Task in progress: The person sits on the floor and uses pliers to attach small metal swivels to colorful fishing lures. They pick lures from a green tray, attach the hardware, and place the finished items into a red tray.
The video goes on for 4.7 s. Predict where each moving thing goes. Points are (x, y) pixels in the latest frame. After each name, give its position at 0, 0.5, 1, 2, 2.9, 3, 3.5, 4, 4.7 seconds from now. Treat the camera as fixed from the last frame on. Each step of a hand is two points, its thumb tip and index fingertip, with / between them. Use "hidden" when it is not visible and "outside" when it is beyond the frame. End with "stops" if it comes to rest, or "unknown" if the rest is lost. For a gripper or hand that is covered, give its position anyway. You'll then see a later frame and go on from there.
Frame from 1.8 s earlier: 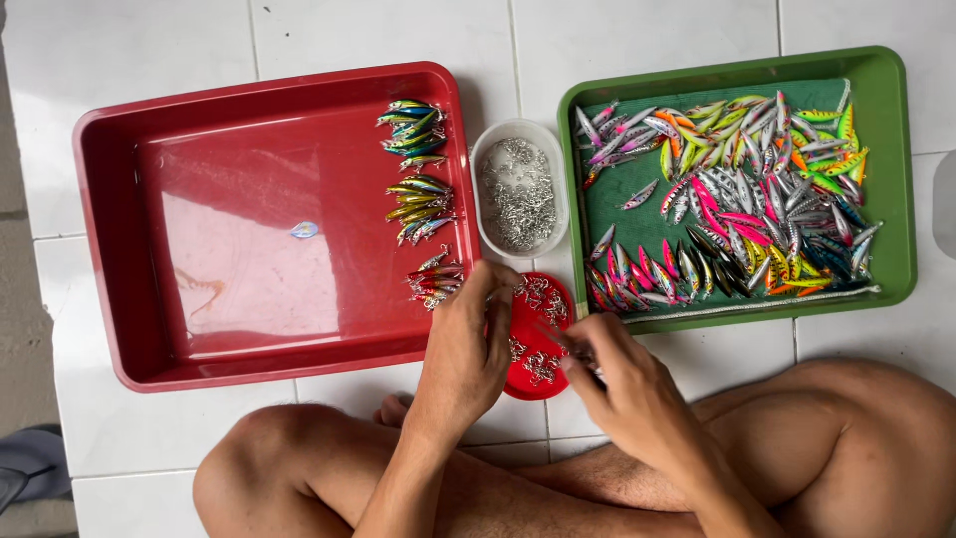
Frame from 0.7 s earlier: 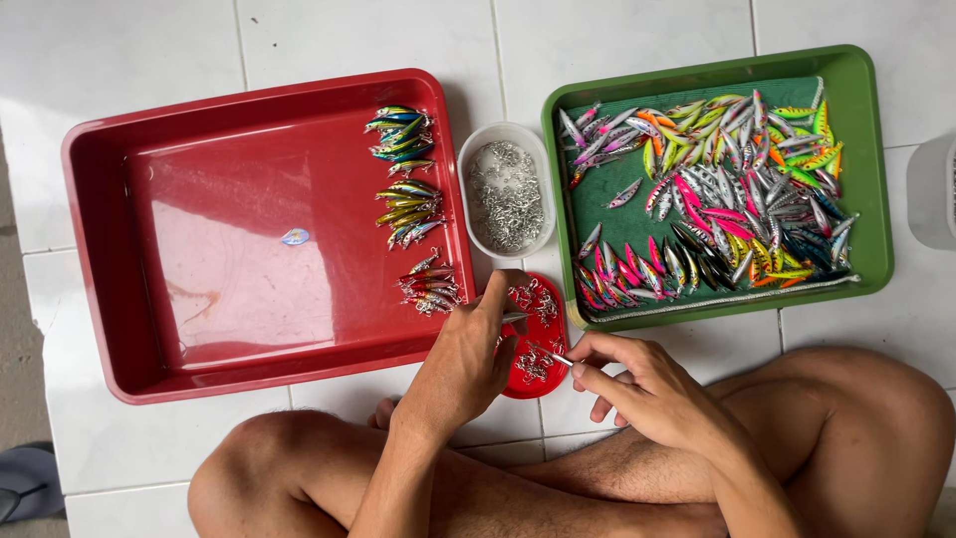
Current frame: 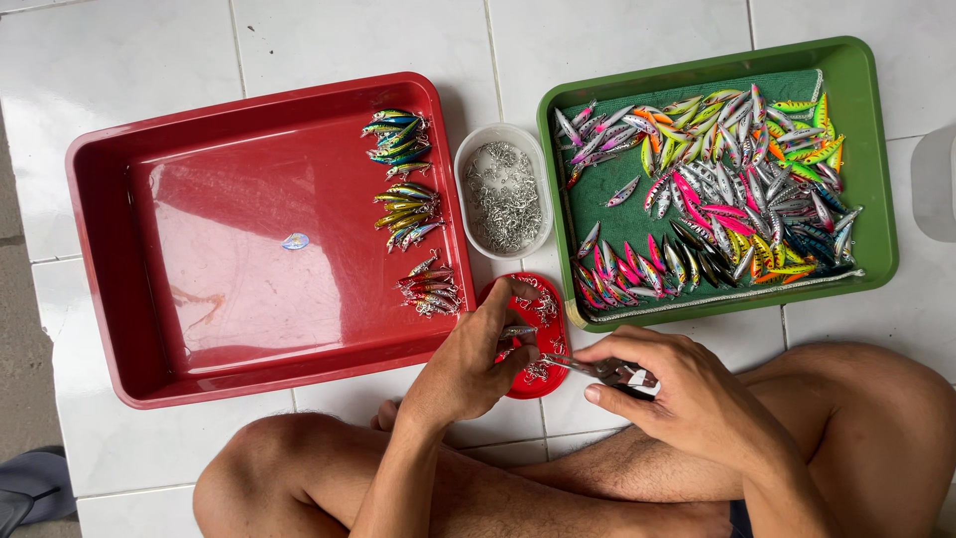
black-handled metal pliers: (609, 374) (608, 317) (618, 342) (618, 332) (570, 354) (570, 361) (563, 366) (565, 370) (569, 383)
silver fishing lure: (517, 332) (532, 317) (536, 322) (536, 315) (511, 302) (511, 304) (521, 308) stops
small metal swivel: (544, 359) (572, 327) (577, 347) (582, 335) (549, 311) (551, 313) (552, 313) (557, 317) (559, 323)
left hand: (530, 347)/(536, 307) (562, 327)/(540, 278) (581, 348)/(563, 287) (580, 337)/(559, 279) (549, 314)/(514, 261) (550, 318)/(516, 260) (547, 321)/(524, 269) stops
right hand: (588, 393)/(579, 363) (581, 327)/(582, 297) (578, 337)/(586, 317) (582, 348)/(596, 327) (577, 362)/(547, 360) (580, 362)/(545, 365) (576, 362)/(535, 372) (577, 366)/(538, 374) (579, 365)/(543, 400)

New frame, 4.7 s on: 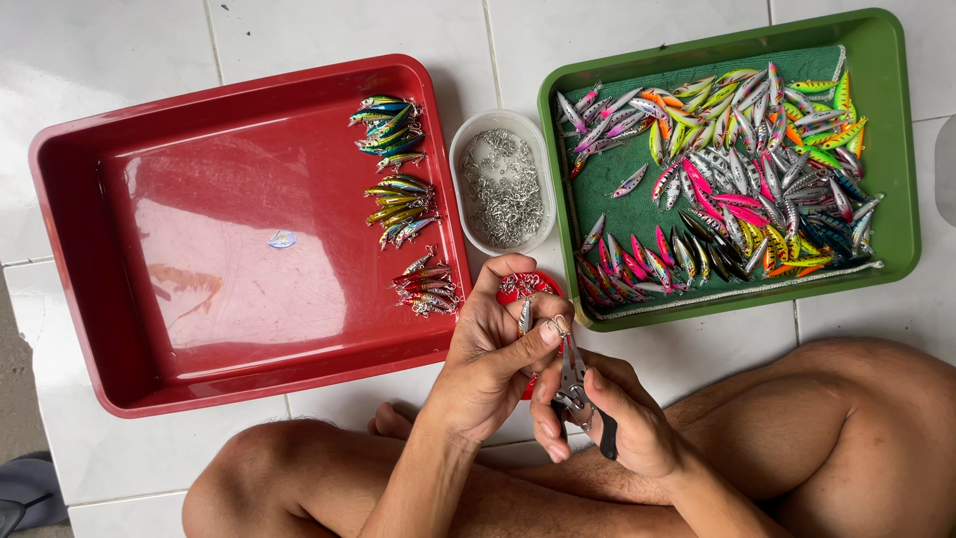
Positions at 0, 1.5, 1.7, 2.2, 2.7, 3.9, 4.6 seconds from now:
black-handled metal pliers: (575, 392) (565, 343) (559, 339) (551, 342) (551, 339) (549, 342) (545, 345)
silver fishing lure: (526, 317) (522, 298) (525, 298) (522, 299) (518, 300) (513, 303) (509, 305)
left hand: (557, 331)/(530, 274) (522, 326)/(529, 322) (526, 324)/(531, 321) (527, 324)/(528, 324) (524, 323)/(527, 327) (520, 328)/(509, 325) (514, 328)/(502, 327)
right hand: (586, 374)/(547, 408) (564, 335)/(541, 351) (556, 342)/(550, 373) (551, 345)/(549, 376) (549, 344)/(551, 375) (543, 345)/(546, 368) (540, 349)/(545, 371)

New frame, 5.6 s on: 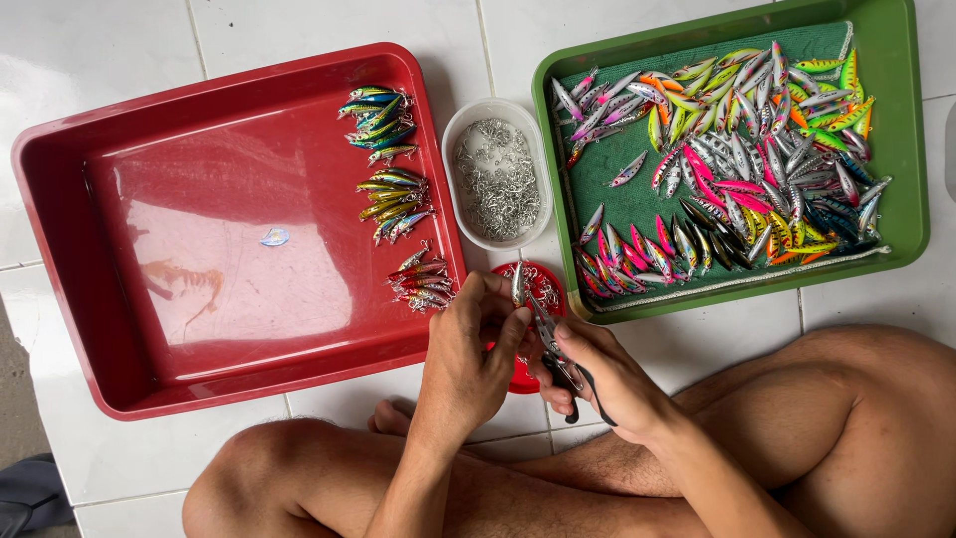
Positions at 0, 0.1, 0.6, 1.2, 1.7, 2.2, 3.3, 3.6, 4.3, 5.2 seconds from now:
black-handled metal pliers: (556, 351) (559, 356) (581, 360) (588, 370) (558, 326) (549, 347) (580, 338) (651, 280) (577, 157) (625, 182)
silver fishing lure: (518, 285) (518, 284) (525, 285) (526, 283) (525, 285) (516, 281) (406, 256) (405, 248) hidden hidden
left hand: (524, 310)/(518, 309) (525, 308)/(519, 307) (531, 308)/(520, 303) (526, 307)/(520, 300) (523, 308)/(523, 301) (517, 306)/(511, 299) (405, 282)/(402, 280) (396, 284)/(402, 272) (401, 276)/(431, 251) (529, 284)/(537, 281)
right hand: (554, 331)/(527, 341) (559, 328)/(535, 355) (571, 322)/(563, 369) (569, 327)/(568, 372) (560, 333)/(557, 362) (553, 327)/(541, 371) (575, 309)/(550, 328) (634, 275)/(615, 279) (579, 175)/(574, 160) (582, 214)/(599, 200)

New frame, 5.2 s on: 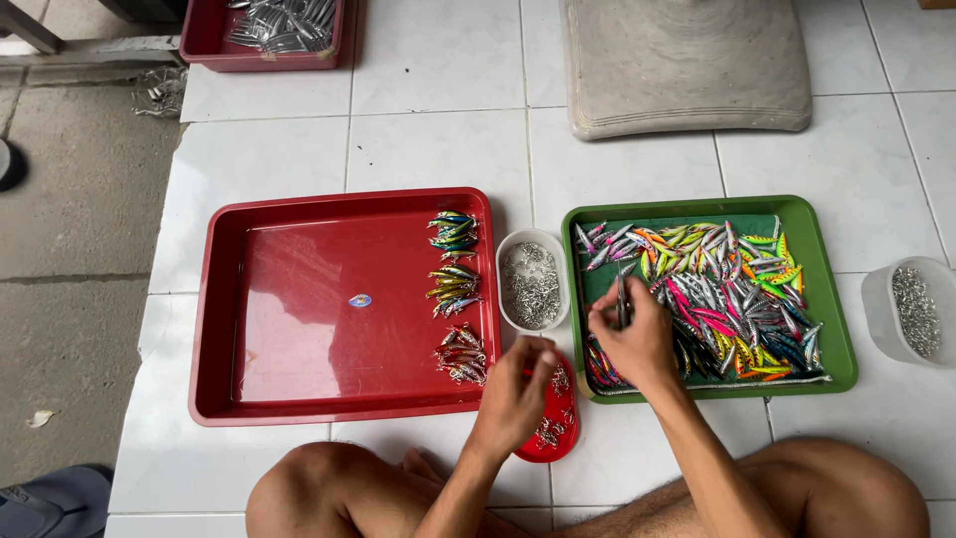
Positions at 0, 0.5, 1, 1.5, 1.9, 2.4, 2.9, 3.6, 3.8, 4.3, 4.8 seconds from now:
black-handled metal pliers: (623, 296) (576, 412) (538, 430) (581, 426) (592, 429) (593, 377) (601, 374) (606, 371) (610, 371) (607, 407) (562, 407)
silver fishing lure: hidden (510, 327) (490, 340) (513, 374) (512, 371) (509, 375) (516, 373) (528, 378) (533, 383) (534, 382) (512, 363)
small metal swivel: hidden hidden hidden (526, 395) (538, 391) (558, 380) (562, 380) (573, 383) (575, 384) (575, 390) (549, 368)
left hand: (550, 354)/(556, 356) (506, 333)/(518, 312) (485, 344)/(498, 343) (508, 391)/(535, 379) (527, 387)/(544, 374) (555, 378)/(546, 351) (558, 376)/(550, 354) (569, 375)/(563, 354) (572, 379)/(571, 356) (570, 384)/(576, 382) (543, 362)/(546, 361)
right hand: (592, 315)/(604, 306) (560, 442)/(561, 403) (537, 460)/(533, 416) (589, 442)/(567, 419) (606, 447)/(575, 420) (561, 398)/(568, 369) (568, 388)/(577, 369) (578, 394)/(581, 368) (581, 392)/(587, 368) (582, 394)/(588, 376) (571, 415)/(543, 417)

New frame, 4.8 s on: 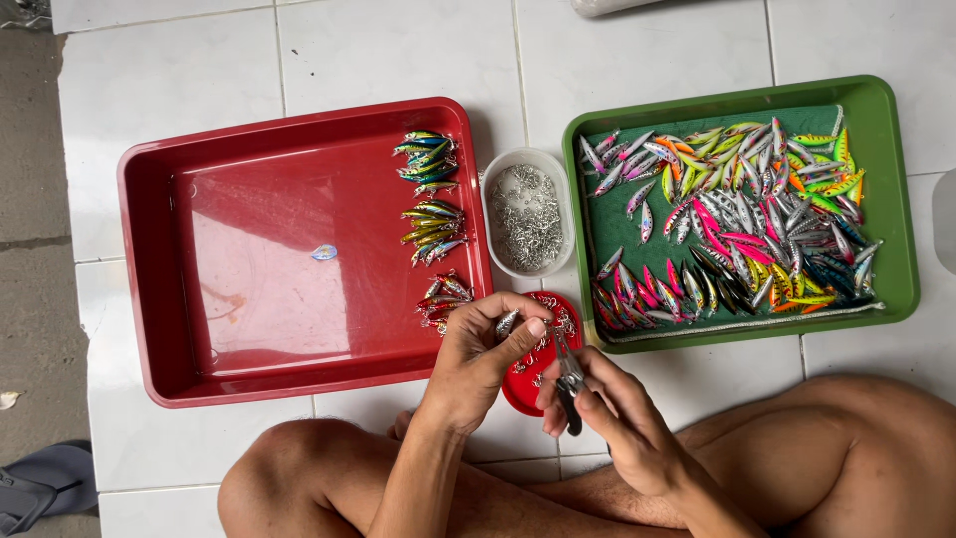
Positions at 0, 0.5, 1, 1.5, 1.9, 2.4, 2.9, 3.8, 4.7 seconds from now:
black-handled metal pliers: (569, 377) (584, 371) (571, 384) (570, 392) (572, 396) (576, 350) (570, 353) (569, 371) (567, 354)
left hand: (544, 321)/(547, 318) (545, 323)/(550, 316) (548, 329)/(553, 327) (552, 333)/(557, 332) (552, 335)/(559, 331) (534, 311)/(539, 318) (536, 312)/(538, 324) (528, 316)/(529, 331) (531, 317)/(530, 332)
right hand: (581, 392)/(546, 387) (564, 378)/(566, 348) (588, 390)/(533, 377) (594, 392)/(533, 387) (600, 389)/(532, 396) (576, 362)/(546, 347) (574, 366)/(543, 351) (571, 362)/(556, 385) (567, 366)/(561, 335)

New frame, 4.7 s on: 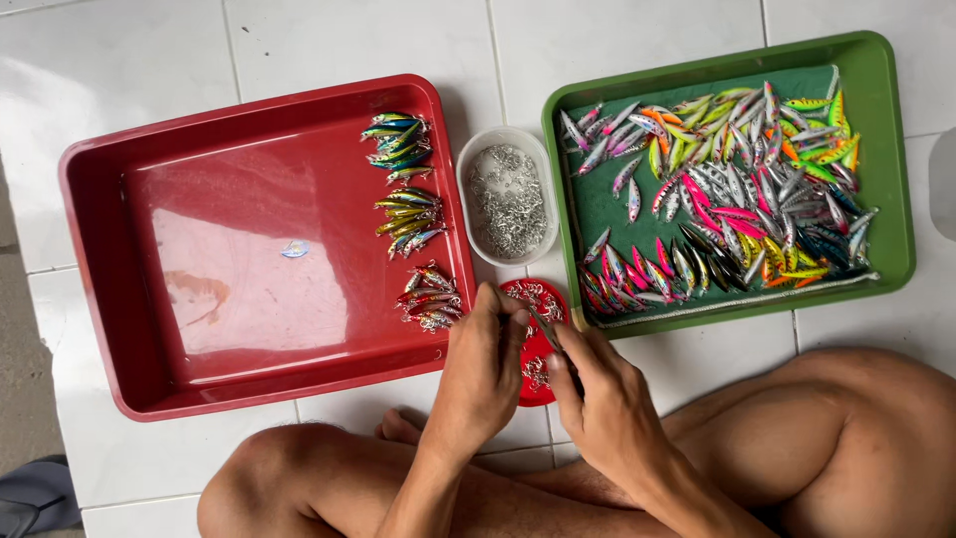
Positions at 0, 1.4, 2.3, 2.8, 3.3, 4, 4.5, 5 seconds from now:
black-handled metal pliers: (557, 347) (608, 399) (612, 359) (604, 321) (607, 318) (611, 327) (563, 374) (561, 374)
silver fishing lure: hidden (527, 351) (496, 318) (513, 333) (521, 331) (525, 335) (499, 324) (506, 325)
small metal swivel: hidden (545, 390) (556, 356) (563, 334) (564, 334) (565, 335) (542, 316) (546, 313)
left hand: (517, 312)/(516, 327) (534, 372)/(554, 331) (534, 323)/(498, 283) (554, 332)/(518, 275) (556, 329)/(528, 281) (562, 333)/(532, 271) (536, 325)/(497, 266) (538, 321)/(511, 277)
right hand: (557, 360)/(550, 327) (582, 420)/(580, 396) (589, 386)/(580, 348) (560, 350)/(573, 318) (569, 340)/(579, 312) (591, 357)/(582, 334) (578, 382)/(534, 384) (575, 385)/(525, 383)

